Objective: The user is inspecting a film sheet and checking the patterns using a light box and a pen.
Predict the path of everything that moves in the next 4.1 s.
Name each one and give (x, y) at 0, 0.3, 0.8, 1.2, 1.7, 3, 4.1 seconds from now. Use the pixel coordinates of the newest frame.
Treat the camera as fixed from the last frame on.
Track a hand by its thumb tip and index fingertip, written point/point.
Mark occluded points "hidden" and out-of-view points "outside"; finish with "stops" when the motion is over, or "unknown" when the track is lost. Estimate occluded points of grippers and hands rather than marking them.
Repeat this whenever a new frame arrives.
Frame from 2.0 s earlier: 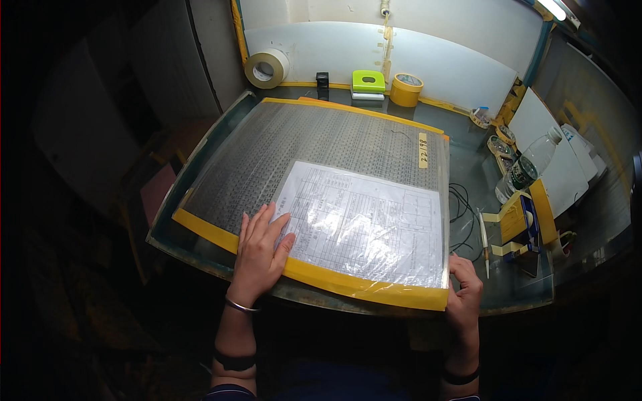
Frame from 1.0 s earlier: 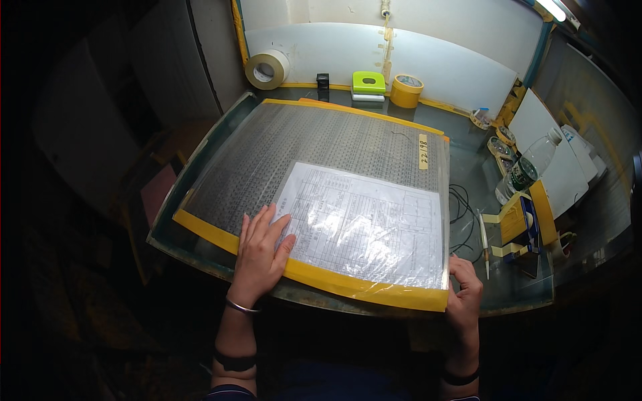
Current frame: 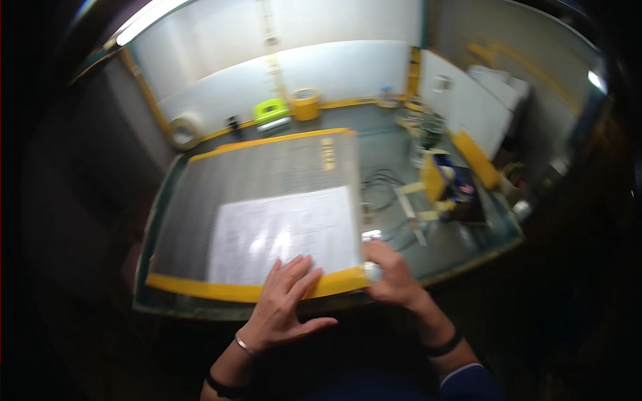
clear plastic sleeve with yellow taped edges: (263, 211) (270, 205) (261, 222) (247, 222) (242, 242) (242, 255) (241, 246)
printed paper form: (284, 236) (286, 236) (269, 258) (258, 259) (224, 302) (225, 318) (226, 311)
stack of patterned film sheets: (266, 206) (275, 201) (265, 217) (251, 217) (248, 236) (247, 251) (246, 242)
left hand: (326, 315)/(317, 270) (320, 285)/(338, 267) (324, 349)/(325, 311) (324, 317)/(315, 296) (220, 379)/(219, 378) (218, 388)/(218, 388) (249, 390)/(241, 389)
right hand: (358, 281)/(353, 259) (350, 272)/(348, 261) (352, 267)/(349, 260) (356, 264)/(352, 255) (386, 238)/(384, 216) (381, 214)/(372, 206) (328, 223)/(332, 199)

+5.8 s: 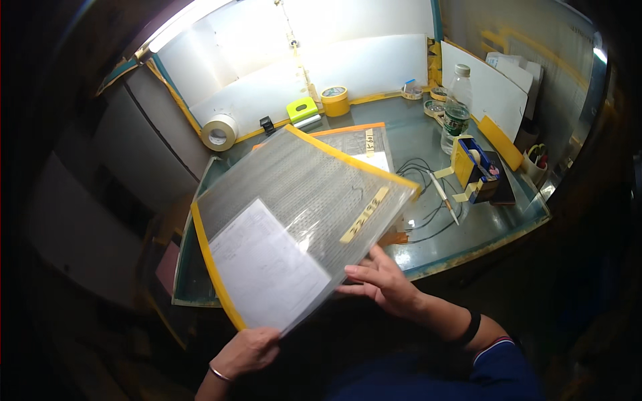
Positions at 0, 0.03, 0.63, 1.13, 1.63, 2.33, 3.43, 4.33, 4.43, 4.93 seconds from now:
clear plastic sleeve with yellow taped edges: (296, 216) (301, 214) (300, 220) (290, 225) (223, 228) (227, 224) hidden (337, 184) stops
printed paper form: (266, 266) (274, 264) (296, 260) (316, 280) (348, 282) (474, 197) (466, 207) (463, 223) (467, 221) (452, 193)
stack of patterned film sheets: (300, 214) (304, 212) (309, 215) (309, 215) (302, 199) (407, 108) (382, 138) (378, 200) (380, 197) (374, 186)
left hand: (275, 347)/(272, 340) (285, 347)/(283, 340) (319, 324)/(307, 332) (226, 299)/(246, 317) (162, 287)/(169, 279) (199, 253)/(194, 247) (287, 262)/(278, 256) (478, 299)/(457, 284) (467, 305)/(432, 302) (445, 299)/(407, 251)
right hand: (352, 267)/(352, 238) (349, 270)/(347, 242) (358, 264)/(347, 247) (368, 270)/(364, 252) (430, 255)/(418, 229) (555, 224)/(541, 200) (554, 181)/(536, 174) (517, 174)/(500, 175) (520, 171)/(503, 169) (518, 171)/(506, 144)

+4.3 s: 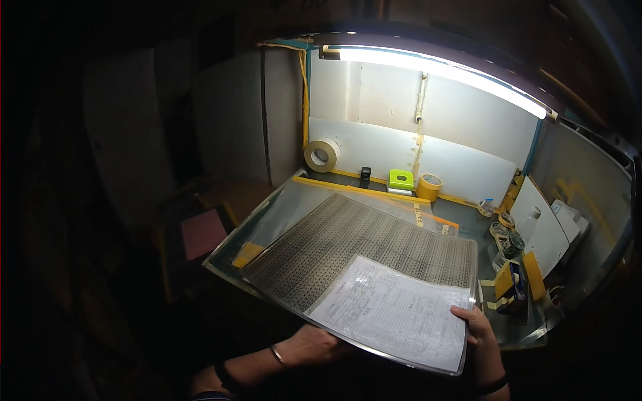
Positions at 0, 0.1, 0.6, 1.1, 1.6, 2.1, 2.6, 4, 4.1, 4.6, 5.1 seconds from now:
printed paper form: (393, 313) (395, 312) (397, 288) (397, 288) (403, 280) (397, 282) (399, 281) (468, 225) stops
smartphone: (503, 310) (503, 310) (503, 310) (503, 310) (503, 310) (489, 298) (489, 302) (520, 302) stops
left hand: (350, 350)/(349, 333) (339, 344)/(328, 330) (331, 329)/(329, 285) (329, 311)/(318, 263) (338, 294)/(317, 279) (322, 293)/(309, 266) (320, 275)/(308, 276) (324, 312)/(332, 282) (323, 312)/(329, 284) (318, 332)/(324, 300) (363, 343)/(371, 314)
right hand: (453, 309)/(447, 304) (454, 308)/(449, 300) (454, 307)/(468, 285) (437, 335)/(453, 305) (446, 323)/(454, 308) (513, 304)/(533, 298) (498, 310)/(521, 294) (541, 310)/(548, 304) (535, 321)/(541, 313) (450, 320)/(453, 309) (462, 309)/(464, 302)

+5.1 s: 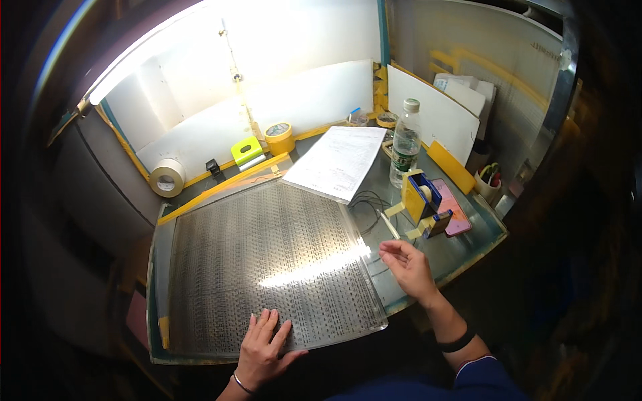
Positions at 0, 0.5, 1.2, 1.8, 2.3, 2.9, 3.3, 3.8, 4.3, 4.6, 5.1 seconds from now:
stack of patterned film sheets: (266, 266) (265, 266) (237, 275) (260, 253) (265, 250) stops
left hand: (303, 352)/(287, 323) (292, 345)/(277, 320) (276, 343)/(267, 325) (304, 332)/(288, 309) (290, 324)/(277, 307) (298, 327)/(276, 306) (299, 326)/(276, 307) (300, 326)/(275, 307) (297, 323)/(276, 306) (296, 321)/(276, 306) (292, 319)/(276, 306)
right hand: (383, 258)/(381, 247) (358, 264)/(358, 253) (310, 330)/(288, 283) (383, 269)/(379, 250) (379, 297)/(362, 272) (376, 294)/(368, 268) (374, 290)/(368, 267) stops

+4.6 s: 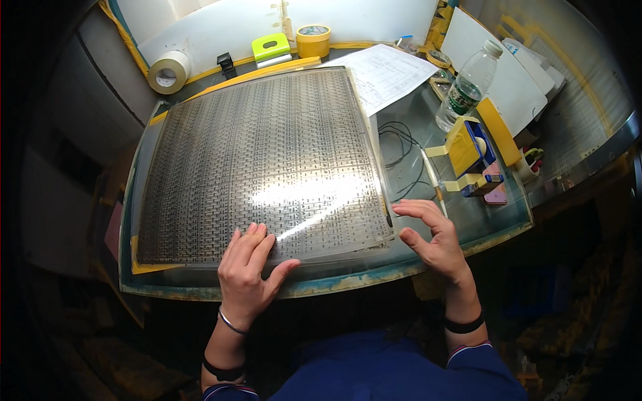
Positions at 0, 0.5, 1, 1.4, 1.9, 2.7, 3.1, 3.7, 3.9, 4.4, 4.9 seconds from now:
single transparent patterned film sheet: hidden hidden hidden hidden hidden hidden hidden hidden hidden (247, 172) (234, 190)
left hand: (292, 260)/(271, 236) (288, 256)/(271, 236) (293, 263)/(273, 240) (296, 263)/(273, 239) (296, 263)/(279, 238) (294, 265)/(290, 255) (300, 267)/(275, 227) (298, 270)/(294, 254) (298, 274)/(289, 262) (266, 245)/(264, 234) (222, 295)/(225, 292)
right hand: (397, 234)/(397, 209) (398, 236)/(399, 210) (393, 243)/(398, 208) (394, 244)/(398, 209) (394, 244)/(395, 211) (394, 244)/(394, 213) (392, 241)/(395, 211) (392, 237)/(395, 210) (393, 235)/(397, 208) (386, 236)/(404, 188) (361, 268)/(322, 242)

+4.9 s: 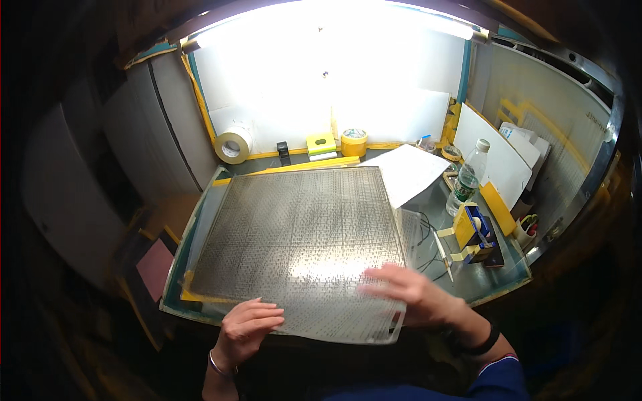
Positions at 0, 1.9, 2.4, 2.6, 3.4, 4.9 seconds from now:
single transparent patterned film sheet: (301, 251) (250, 166) (323, 257) (317, 256) (317, 263) (319, 263)
white pen: (441, 252) (441, 252) (441, 252) (441, 252) (441, 256) (465, 294)
left hand: (276, 325)/(281, 321) (188, 323)/(181, 312) (266, 295)/(254, 256) (346, 346)/(345, 308) (346, 340)/(344, 325) (340, 338)/(340, 333)
right hand: (386, 313)/(362, 288) (429, 291)/(425, 281) (405, 309)/(403, 305) (392, 315)/(391, 310) (448, 271)/(449, 252) (463, 276)/(458, 270)

